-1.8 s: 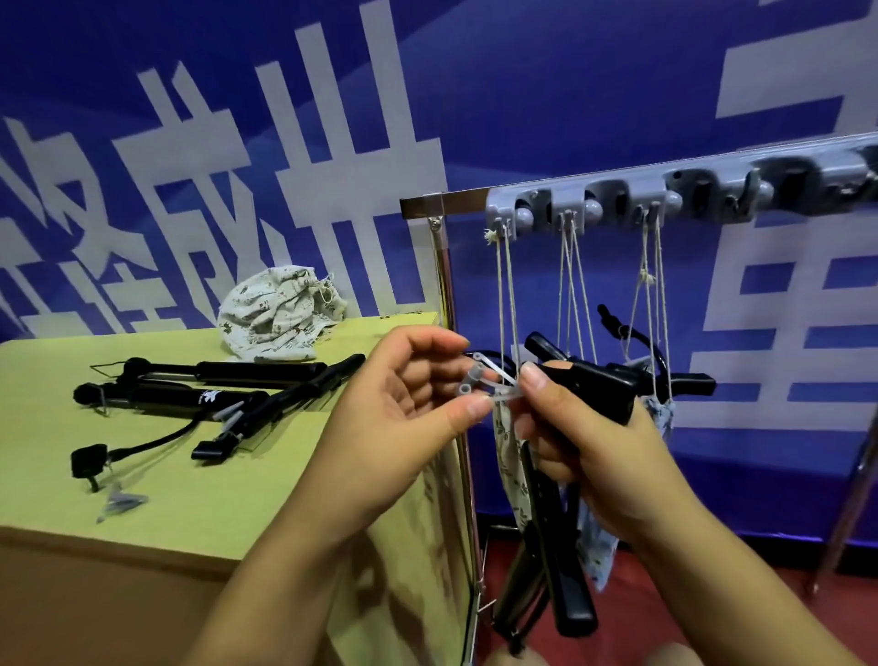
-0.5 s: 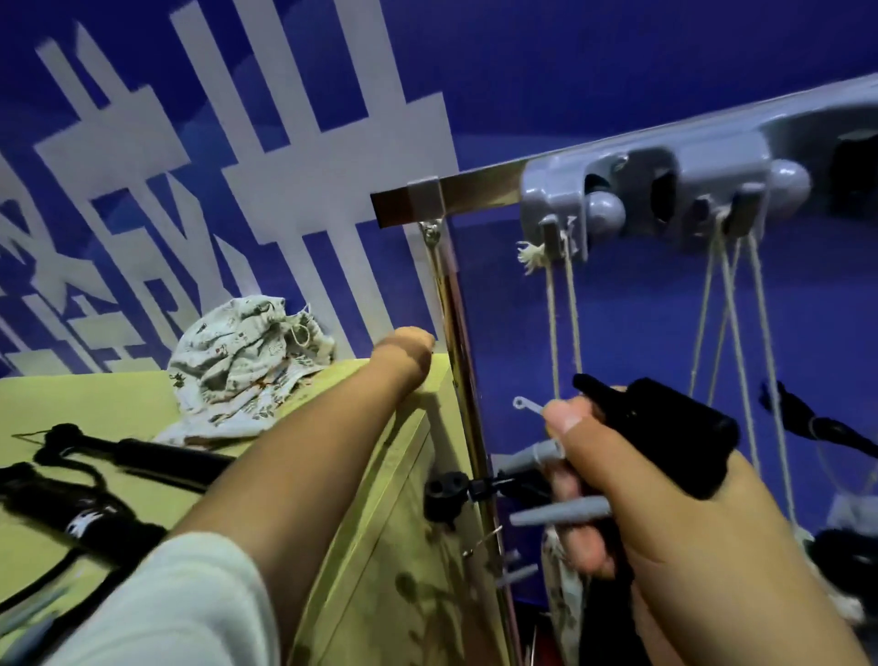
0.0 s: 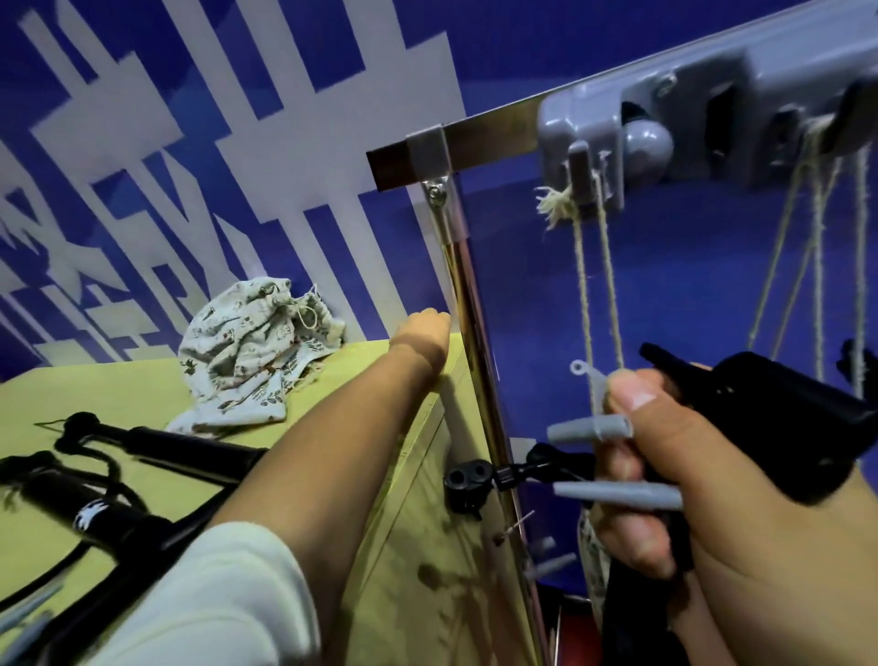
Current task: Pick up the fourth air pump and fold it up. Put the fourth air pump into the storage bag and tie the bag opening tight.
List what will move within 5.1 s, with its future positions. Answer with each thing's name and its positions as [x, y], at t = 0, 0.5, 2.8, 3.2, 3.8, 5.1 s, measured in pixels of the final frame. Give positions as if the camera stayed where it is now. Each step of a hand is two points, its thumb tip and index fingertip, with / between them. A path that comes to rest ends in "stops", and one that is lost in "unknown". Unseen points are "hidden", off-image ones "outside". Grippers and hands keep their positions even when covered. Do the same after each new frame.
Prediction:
left hand: [447, 354]/[446, 341] [350, 235]/[355, 215] unknown

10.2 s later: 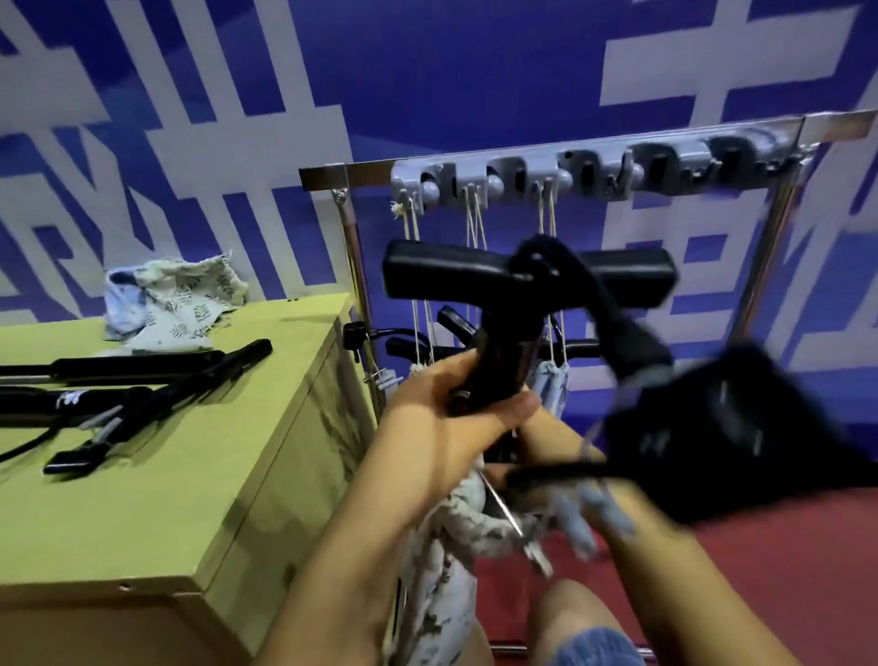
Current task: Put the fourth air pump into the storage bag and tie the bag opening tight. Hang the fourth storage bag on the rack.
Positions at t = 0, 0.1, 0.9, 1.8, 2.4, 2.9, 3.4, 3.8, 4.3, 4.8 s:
black hand air pump: [495, 347] [474, 359] [442, 428] [528, 458] [505, 472] [498, 417] [472, 361] [526, 397] [609, 321] [628, 297]
cream animal-print drawstring bag: [455, 546] [451, 552] [464, 538] [434, 532] [432, 501] [420, 445] [474, 501] [510, 471] [619, 400] [626, 390]
small metal inflation needle: hidden [569, 451] [266, 384] [435, 494] [590, 594] hidden hidden hidden hidden hidden

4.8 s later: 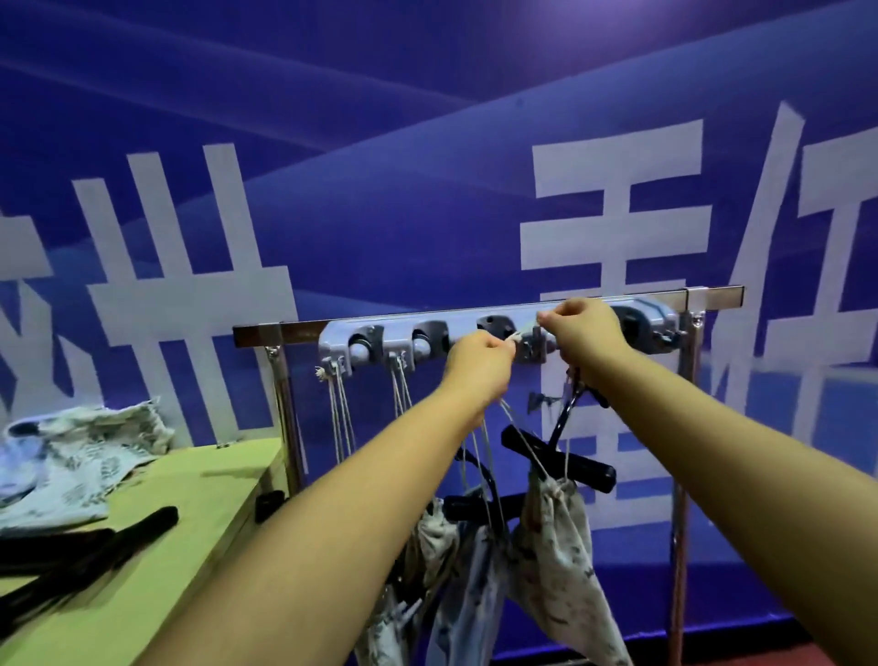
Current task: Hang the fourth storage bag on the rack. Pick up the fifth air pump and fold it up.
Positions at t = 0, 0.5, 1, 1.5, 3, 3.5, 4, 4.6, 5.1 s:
black hand air pump: [557, 463] [552, 494] stops
cream animal-print drawstring bag: [565, 577] outside stops
black hand air pump: [41, 549] [41, 549] [41, 549] [16, 537] [127, 311] [249, 309] [371, 405] [407, 423] [438, 436]
right hand: [538, 313]/[547, 328] [482, 366]/[482, 379] [202, 523]/[148, 425] [64, 573]/[63, 531] [167, 374]/[174, 380] [335, 437]/[313, 445] [565, 537]/[549, 552] [605, 568]/[568, 576] [584, 597]/[508, 561]

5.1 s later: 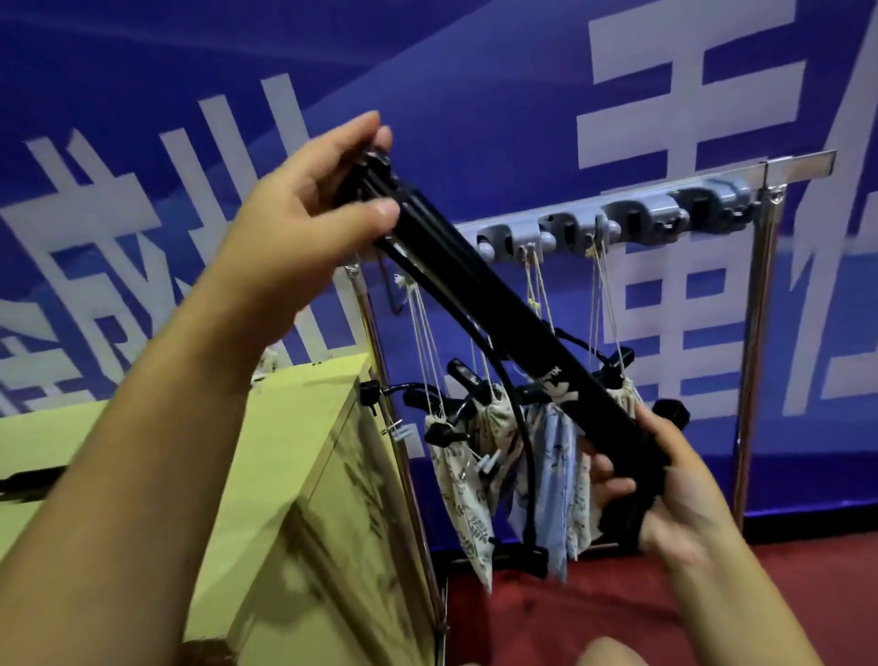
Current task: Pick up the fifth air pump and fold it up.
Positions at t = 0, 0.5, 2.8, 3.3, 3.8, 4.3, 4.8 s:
black hand air pump: [508, 327] [501, 335] hidden hidden hidden [425, 298] [423, 296]
left hand: [396, 211]/[382, 120] [356, 264]/[398, 148] unknown
right hand: [646, 409]/[578, 408] [631, 399]/[551, 420] unknown

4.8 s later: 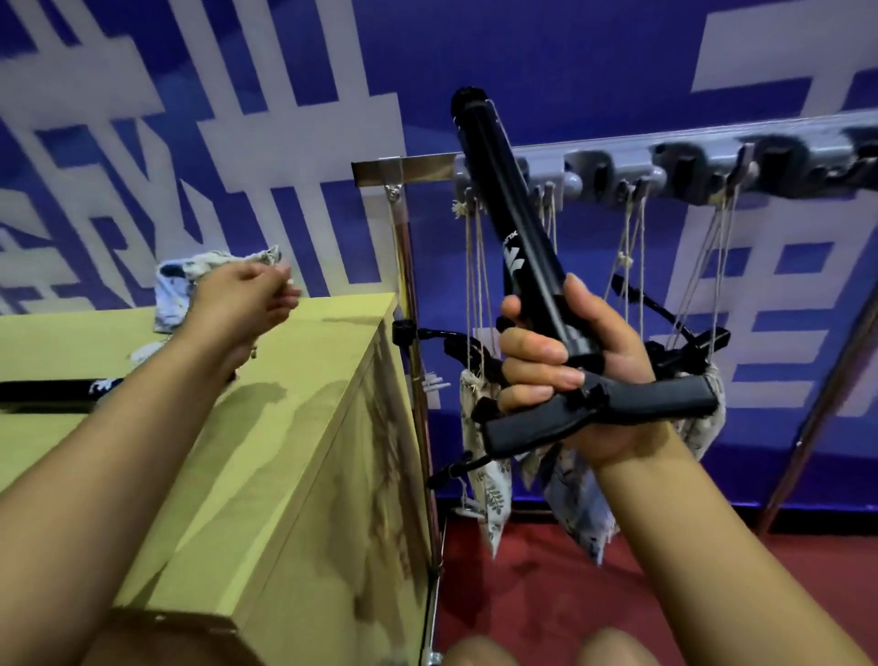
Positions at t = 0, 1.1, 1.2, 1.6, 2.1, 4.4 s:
black hand air pump: [519, 227] [606, 181] [716, 148] outside outside hidden
left hand: [285, 265]/[296, 280] [641, 425]/[653, 430] [595, 404]/[599, 433] [654, 447]/[677, 503] [744, 490]/[674, 543] unknown

